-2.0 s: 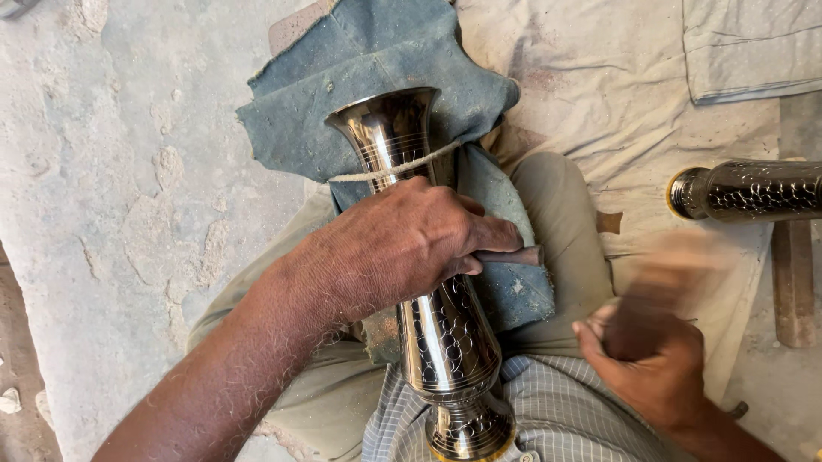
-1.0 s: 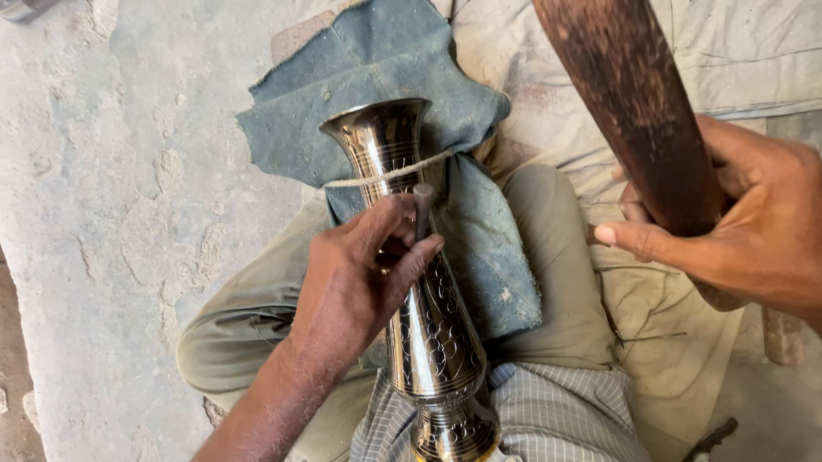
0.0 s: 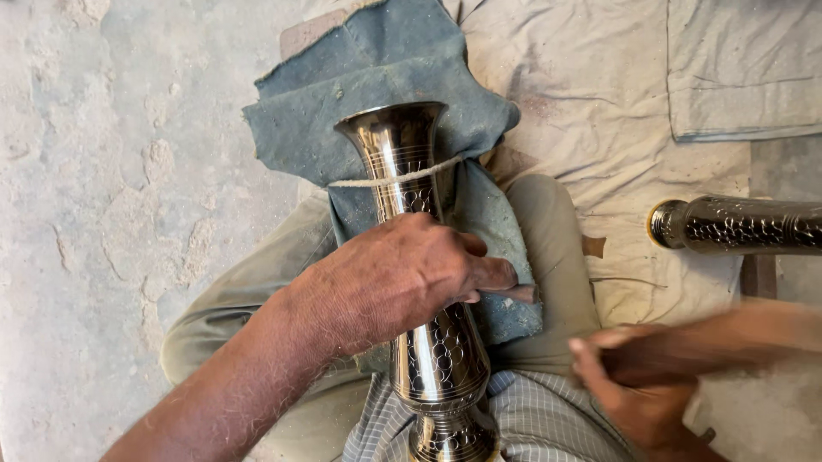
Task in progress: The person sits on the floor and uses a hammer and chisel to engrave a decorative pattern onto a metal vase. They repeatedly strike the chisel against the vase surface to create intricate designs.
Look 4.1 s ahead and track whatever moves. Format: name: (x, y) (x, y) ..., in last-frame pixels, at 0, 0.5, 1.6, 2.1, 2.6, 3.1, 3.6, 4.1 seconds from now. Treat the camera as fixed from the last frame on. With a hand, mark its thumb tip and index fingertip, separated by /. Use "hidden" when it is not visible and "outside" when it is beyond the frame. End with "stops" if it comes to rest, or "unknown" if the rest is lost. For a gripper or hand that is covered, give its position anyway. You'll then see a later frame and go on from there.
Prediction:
metal chisel: (507, 291) (197, 344) (392, 243) (419, 367) (407, 232) (414, 226) (431, 233) (442, 240)
wooden mallet stick: (713, 344) (575, 292) (491, 155) outside (592, 194) (500, 115) (490, 132) (561, 88)
left hand: (479, 296)/(514, 290) (267, 360)/(266, 276) (419, 256)/(388, 231) (459, 364)/(423, 315) (439, 266)/(412, 218) (434, 258)/(406, 210) (446, 266)/(423, 221) (444, 272)/(431, 225)
right hand: (566, 350)/(578, 348) (548, 292)/(554, 285) (584, 169)/(551, 90) (723, 180)/(744, 99) (576, 244)/(580, 203) (594, 154)/(588, 121) (582, 186)/(572, 161) (571, 205)/(557, 172)

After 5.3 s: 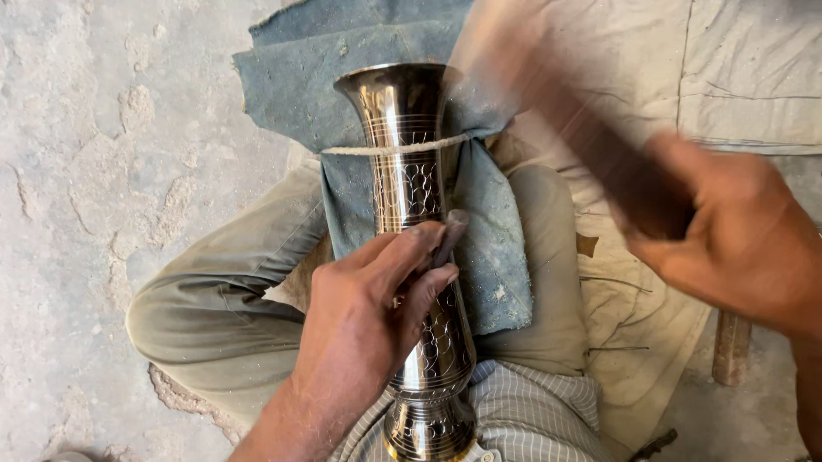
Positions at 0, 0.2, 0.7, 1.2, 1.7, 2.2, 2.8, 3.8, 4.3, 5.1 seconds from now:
metal chisel: (444, 244) (464, 251) (490, 283) (446, 260) (429, 240) (395, 248) (381, 275) (409, 251) (375, 252) (448, 246)
wooden mallet stick: (597, 148) (727, 147) (716, 262) (727, 314) (696, 156) (529, 65) (460, 208) (587, 245) (755, 225) (668, 150)
left hand: (450, 276)/(440, 231) (458, 281)/(458, 230) (476, 311)/(495, 268) (457, 288)/(471, 240) (431, 281)/(427, 224) (419, 276)/(394, 240) (404, 283)/(375, 272) (426, 289)/(411, 255) (390, 251)/(383, 221) (449, 278)/(449, 222)
right hand: (620, 222)/(627, 198) (632, 249)/(641, 214) (609, 305)/(622, 288) (597, 322)/(621, 311) (630, 263)/(646, 226) (631, 177)/(615, 141) (667, 206)/(630, 147) (551, 324)/(561, 259) (614, 272)/(648, 187) (608, 262)/(622, 235)

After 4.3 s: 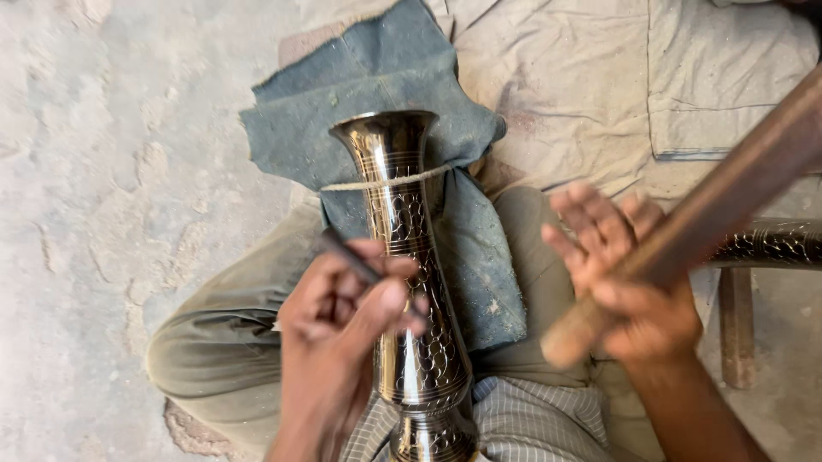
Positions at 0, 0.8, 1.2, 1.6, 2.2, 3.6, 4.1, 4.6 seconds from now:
metal chisel: (370, 275) (433, 264) (442, 269) (462, 288) (478, 326) (412, 286) (383, 286) (378, 300)
wooden mallet stick: (694, 225) (621, 166) (586, 179) (586, 287) (622, 346) (558, 232) (457, 175) (466, 218)
left hand: (382, 273)/(375, 247) (436, 293)/(432, 243) (442, 302)/(446, 252) (450, 317)/(460, 277) (458, 350)/(490, 322) (424, 314)/(414, 266) (410, 309)/(384, 281) (398, 311)/(376, 315)
right hand: (583, 277)/(602, 199) (583, 270)/(592, 244) (589, 275)/(588, 243) (596, 333)/(606, 307) (591, 377)/(607, 353) (613, 268)/(600, 229) (612, 173)/(551, 142) (606, 196)/(543, 163)

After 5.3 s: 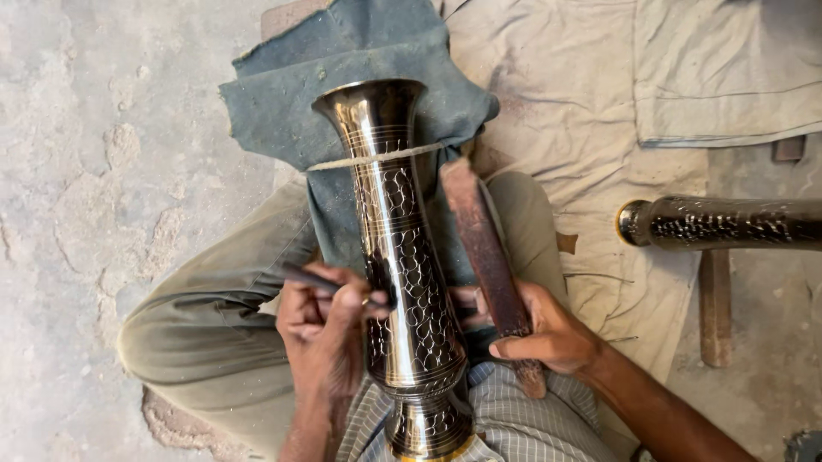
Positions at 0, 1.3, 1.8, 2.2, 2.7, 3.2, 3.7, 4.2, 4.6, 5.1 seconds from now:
metal chisel: (331, 286) (463, 264) (473, 277) (433, 263) (441, 268) (470, 302) (475, 346) (470, 291) (473, 319) (417, 272)
wooden mallet stick: (492, 276) (710, 255) (610, 270) (564, 236) (717, 210) (604, 326) (603, 359) (660, 333) (608, 357) (582, 271)
left hand: (351, 278)/(337, 270) (461, 291)/(469, 249) (456, 309)/(476, 270) (436, 288)/(434, 239) (440, 301)/(445, 254) (447, 329)/(477, 288) (437, 325)/(473, 320) (443, 318)/(480, 280) (441, 331)/(479, 306) (419, 305)/(425, 256)
right hand: (499, 346)/(466, 290) (625, 302)/(641, 277) (587, 323)/(598, 304) (603, 283)/(609, 251) (625, 272)/(639, 245) (603, 359)/(624, 339) (585, 382)/(607, 360) (597, 391)/(616, 359) (597, 388)/(622, 357) (627, 324)/(641, 248)

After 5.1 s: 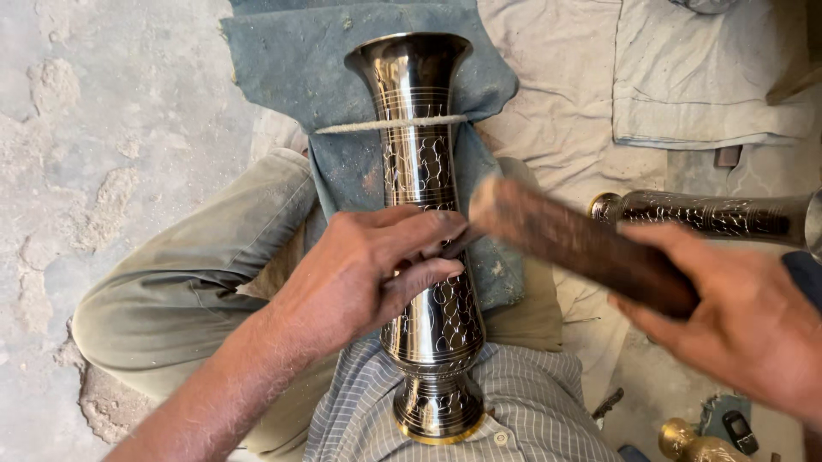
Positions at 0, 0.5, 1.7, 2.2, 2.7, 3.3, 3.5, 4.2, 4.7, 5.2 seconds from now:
engraved metal vase: (425, 239) (425, 239) (425, 239) (425, 240) (402, 250) (392, 250) (391, 251) (393, 256) (367, 257) (450, 245)
metal chisel: (456, 243) (403, 231) (317, 269) (365, 247) (339, 231) (329, 233) (326, 234) (326, 250) (280, 161) (341, 138)
wooden mallet stick: (591, 250) (529, 139) (549, 329) (575, 322) stops
white rope loop: (392, 123) (392, 123) (392, 123) (392, 123) (392, 123) (392, 123) (392, 123) (392, 123) (392, 123) (410, 121)
left hand: (459, 275)/(464, 227) (430, 262)/(404, 226) (334, 273)/(332, 257) (438, 274)/(376, 235) (432, 285)/(339, 207) (412, 284)/(324, 210) (408, 283)/(320, 212) (385, 271)/(315, 213) (346, 178)/(289, 143) (401, 138)/(333, 100)
right hand: (625, 299)/(641, 231) (596, 150)/(554, 76) (529, 309)/(543, 266) (682, 399)/(689, 327) (698, 424)/(698, 364) (702, 411)/(691, 375) (705, 415)/(695, 386) (495, 320)/(483, 320) (412, 406)/(404, 369) (488, 394)/(441, 339)

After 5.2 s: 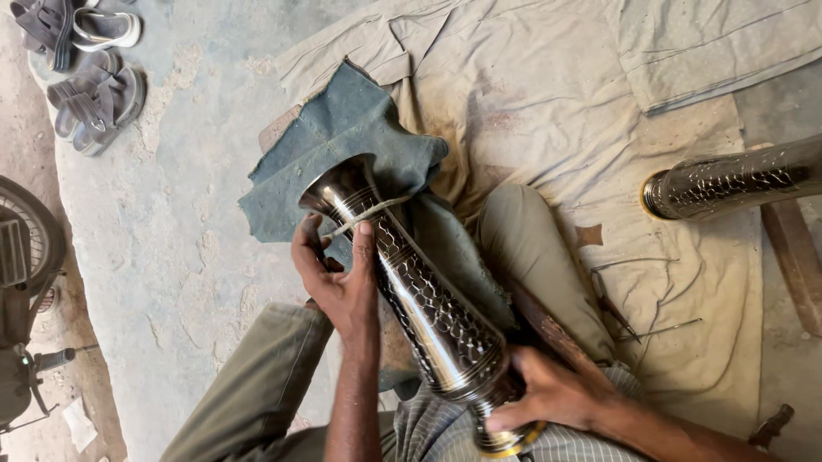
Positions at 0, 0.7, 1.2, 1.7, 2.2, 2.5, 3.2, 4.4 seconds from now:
engraved metal vase: (419, 302) (442, 306) (525, 294) (399, 214) (367, 236) (373, 239) (384, 243) (377, 238)
metal chisel: (317, 248) (237, 230) hidden hidden hidden hidden (388, 325) hidden
wooden mallet stick: (546, 327) (546, 327) (546, 327) (546, 327) (546, 327) (546, 327) (541, 315) (565, 283)
white rope loop: (366, 213) (280, 246) (423, 252) (397, 311) (414, 291) (417, 284) (407, 307) (407, 307)
left hand: (357, 231)/(310, 221) (273, 219)/(265, 230) (380, 321)/(355, 268) (425, 319)/(406, 279) (418, 299)/(398, 293) (428, 297)/(354, 262) (423, 327)/(365, 285) (450, 377)/(453, 368)
right hand: (496, 429)/(465, 378) (531, 408)/(524, 344) (654, 330)/(614, 241) (456, 66)/(417, 23) (469, 340)/(458, 317) (471, 354)/(463, 340) (547, 342)/(536, 285) (549, 285)/(547, 261)

